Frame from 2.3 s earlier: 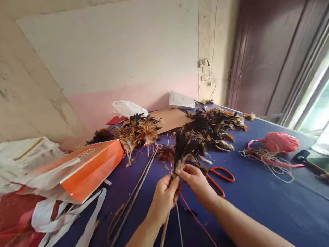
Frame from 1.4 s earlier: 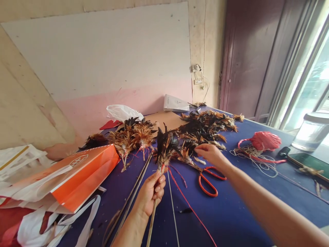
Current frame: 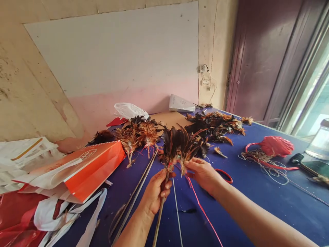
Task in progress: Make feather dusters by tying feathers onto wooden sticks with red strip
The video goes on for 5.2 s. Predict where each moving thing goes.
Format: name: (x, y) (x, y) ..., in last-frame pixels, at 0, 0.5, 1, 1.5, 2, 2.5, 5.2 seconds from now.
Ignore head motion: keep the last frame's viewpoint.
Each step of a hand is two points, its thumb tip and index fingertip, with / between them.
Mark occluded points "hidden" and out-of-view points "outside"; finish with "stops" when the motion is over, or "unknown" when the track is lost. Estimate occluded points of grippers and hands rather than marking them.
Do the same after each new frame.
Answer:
wooden stick with tied feathers: (169, 169) (170, 172) (170, 174) (171, 175) (175, 177) (176, 179) (172, 197)
black and brown feather bunch: (186, 148) (179, 150) (180, 149) (182, 149) (185, 150) (189, 151) hidden
left hand: (168, 170)/(171, 172) (171, 171)/(176, 172) (171, 172)/(174, 172) (171, 173)/(175, 173) (172, 176)/(178, 177) (174, 179)/(179, 183) (172, 207)/(174, 208)
right hand: (185, 162)/(185, 164) (176, 168)/(176, 173) (178, 168)/(181, 160) (177, 169)/(179, 169) (181, 173)/(183, 178) (183, 176)/(187, 182) unknown

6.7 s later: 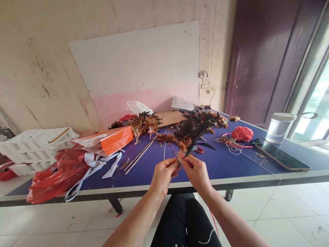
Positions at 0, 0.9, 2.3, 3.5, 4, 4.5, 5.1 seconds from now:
wooden stick with tied feathers: (180, 156) (170, 139) (163, 141) (160, 141) (159, 142) stops
red plastic strip: (213, 220) (185, 163) (176, 153) (163, 147) stops
dark feather bunch with tan base: hidden hidden hidden (191, 127) (167, 131) (167, 133) (166, 134)
left hand: (180, 162)/(180, 159) (173, 142)/(175, 145) (165, 142)/(165, 149) (160, 142)/(160, 148) (161, 142)/(161, 148) stops
right hand: (180, 159)/(183, 167) (171, 140)/(170, 143) (165, 144)/(163, 148) (192, 129)/(193, 130) (163, 139)/(167, 143) (161, 141)/(165, 146) (161, 143)/(165, 147)

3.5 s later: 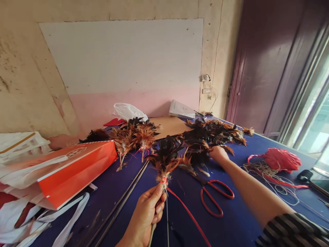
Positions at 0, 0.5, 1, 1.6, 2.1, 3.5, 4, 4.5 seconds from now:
wooden stick with tied feathers: (163, 180) (163, 186) (165, 188) (166, 188) (166, 190) (174, 244) (120, 177) (168, 201)
red plastic strip: (190, 215) (190, 215) (190, 215) (190, 215) (190, 215) (255, 224) outside outside
dark feather bunch with tan base: (205, 145) (179, 164) (177, 166) (176, 166) (174, 166) hidden hidden hidden
left hand: (165, 186)/(165, 196) (167, 187)/(167, 199) (168, 188)/(173, 193) (168, 188)/(171, 197) (169, 189)/(168, 200) outside (125, 182)/(125, 188) (169, 203)/(167, 222)
right hand: (207, 148)/(209, 150) (173, 183)/(179, 189) (167, 186)/(175, 193) (167, 191)/(173, 194) (169, 188)/(167, 193) outside unknown

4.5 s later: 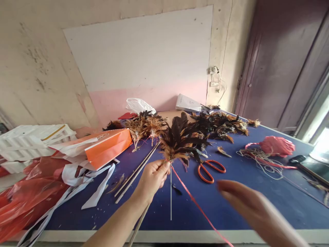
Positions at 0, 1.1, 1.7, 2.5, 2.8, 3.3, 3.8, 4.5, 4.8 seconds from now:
wooden stick with tied feathers: (169, 161) (174, 176) (177, 175) (179, 159) (179, 153) (164, 150) (163, 150) (166, 156) (166, 158)
red plastic strip: (198, 206) (197, 233) (195, 228) (202, 202) (203, 188) (182, 174) stops
black feather bunch: hidden hidden hidden hidden hidden (200, 144) (198, 144) (170, 143) (169, 147)
left hand: (170, 162)/(168, 173) (170, 179)/(176, 169) (177, 179)/(181, 177) (181, 165)/(180, 166) (177, 159)/(178, 159) (162, 155)/(164, 153) (162, 155)/(163, 154) (167, 156)/(168, 156) (167, 156)/(169, 158)
right hand: (209, 192)/(206, 184) (172, 175)/(173, 184) (178, 176)/(181, 183) (179, 158)/(185, 166) (179, 154)/(181, 161) (211, 140)/(210, 142) (203, 145)/(204, 146) (168, 150)/(169, 152) (167, 154)/(168, 156)

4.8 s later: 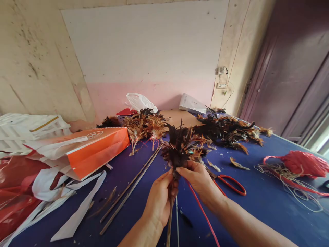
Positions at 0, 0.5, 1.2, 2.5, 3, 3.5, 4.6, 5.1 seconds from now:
wooden stick with tied feathers: (174, 173) (174, 171) (181, 176) (137, 171) (151, 169) (164, 179) (175, 188) (173, 190)
red plastic strip: (205, 215) (205, 215) outside (210, 220) (219, 230) (232, 242) outside outside
left hand: (175, 170)/(177, 174) (178, 170)/(179, 175) (182, 176)/(182, 189) (139, 174)/(141, 179) (147, 173)/(146, 172) (162, 182)/(162, 185) (178, 194)/(182, 192) (174, 206)/(174, 190)
right hand: (177, 168)/(176, 170) (179, 168)/(178, 169) (186, 186)/(186, 200) outside unknown

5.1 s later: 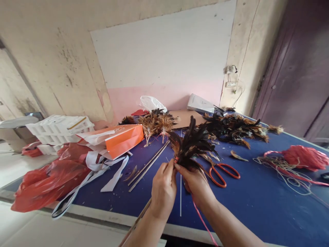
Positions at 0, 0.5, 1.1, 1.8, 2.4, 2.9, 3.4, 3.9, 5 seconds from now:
wooden stick with tied feathers: (176, 161) (182, 166) (189, 165) (177, 151) (168, 148) (171, 149) (173, 150) (174, 153) (176, 155)
red plastic strip: (211, 219) (210, 220) (214, 210) (204, 184) (191, 163) stops
small dark feather tuft: hidden hidden hidden hidden hidden hidden (212, 134) (179, 145) (178, 145)
left hand: (176, 171)/(176, 161) (183, 171)/(182, 167) (188, 171)/(195, 174) (182, 153)/(180, 158) (169, 152)/(169, 153) (171, 154)/(172, 154) (173, 154)/(174, 155) (176, 154)/(178, 154) (177, 152)/(180, 158)

